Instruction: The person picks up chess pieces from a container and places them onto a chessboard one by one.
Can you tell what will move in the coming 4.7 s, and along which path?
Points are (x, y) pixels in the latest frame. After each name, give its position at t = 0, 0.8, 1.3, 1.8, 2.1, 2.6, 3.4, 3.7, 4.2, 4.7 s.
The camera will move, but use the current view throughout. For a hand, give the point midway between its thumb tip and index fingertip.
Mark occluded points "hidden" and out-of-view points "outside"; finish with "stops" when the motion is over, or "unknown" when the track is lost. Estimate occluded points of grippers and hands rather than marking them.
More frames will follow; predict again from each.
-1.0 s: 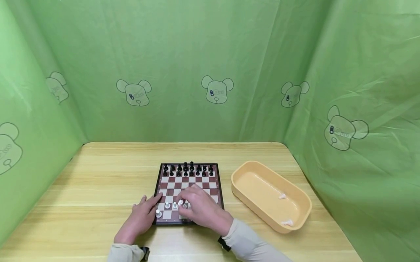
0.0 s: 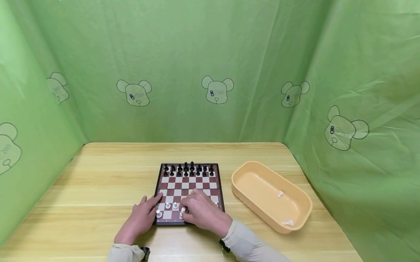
white chess pawn: (280, 194) (280, 194) (280, 194) (280, 194) (280, 194) (280, 194) (282, 192) (275, 189) (263, 176) (257, 174)
right hand: (192, 210) (192, 209) (201, 203) (247, 181) (268, 182) (285, 192) (288, 194) (280, 187) (271, 177) (265, 174)

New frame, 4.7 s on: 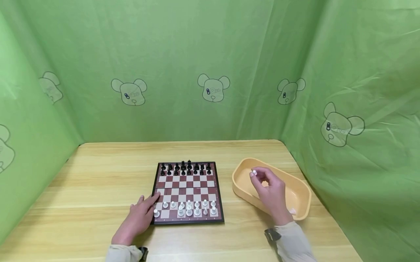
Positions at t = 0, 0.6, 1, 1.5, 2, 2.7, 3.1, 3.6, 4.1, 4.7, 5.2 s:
white chess pawn: (253, 173) (259, 172) (234, 178) (196, 181) (171, 184) (160, 199) (159, 204) stops
right hand: (262, 172) (267, 171) (243, 176) (204, 180) (180, 184) (170, 197) (169, 200) (168, 202) (168, 203) (168, 202) (195, 174)

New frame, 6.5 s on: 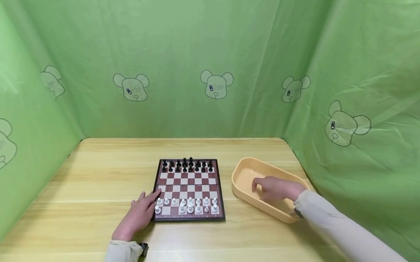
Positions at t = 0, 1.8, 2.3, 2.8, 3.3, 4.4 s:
white chess bishop: hidden hidden hidden hidden (275, 183) (256, 160)

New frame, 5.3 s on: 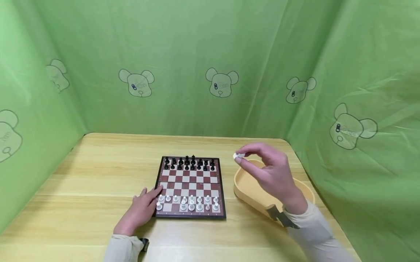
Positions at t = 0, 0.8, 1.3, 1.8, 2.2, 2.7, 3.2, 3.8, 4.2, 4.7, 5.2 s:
white chess bishop: (238, 156) (207, 171) (187, 180) (179, 188) (177, 190) (175, 200) (174, 206) stops
right hand: (248, 158) (217, 171) (198, 180) (187, 186) (185, 189) (183, 197) (183, 204) (183, 205) (183, 204) (205, 205) (248, 195)

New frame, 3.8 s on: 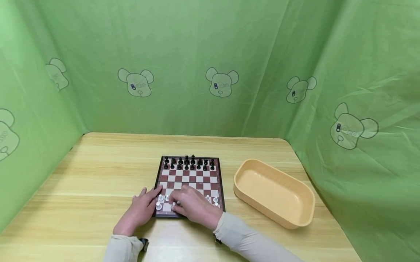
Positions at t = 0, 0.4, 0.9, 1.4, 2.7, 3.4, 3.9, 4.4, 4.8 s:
right hand: (182, 205) (183, 204) (204, 205) (248, 195) (280, 204) (279, 202) (274, 199) (286, 205) (286, 206)

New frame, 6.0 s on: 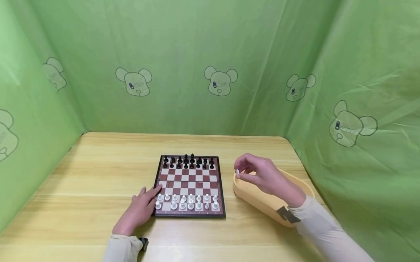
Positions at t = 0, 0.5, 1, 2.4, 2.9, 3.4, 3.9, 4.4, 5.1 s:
white chess knight: (238, 173) (226, 173) (200, 178) (164, 197) (165, 201) (165, 205) stops
right hand: (246, 172) (235, 172) (210, 175) (173, 193) (174, 197) (173, 200) stops

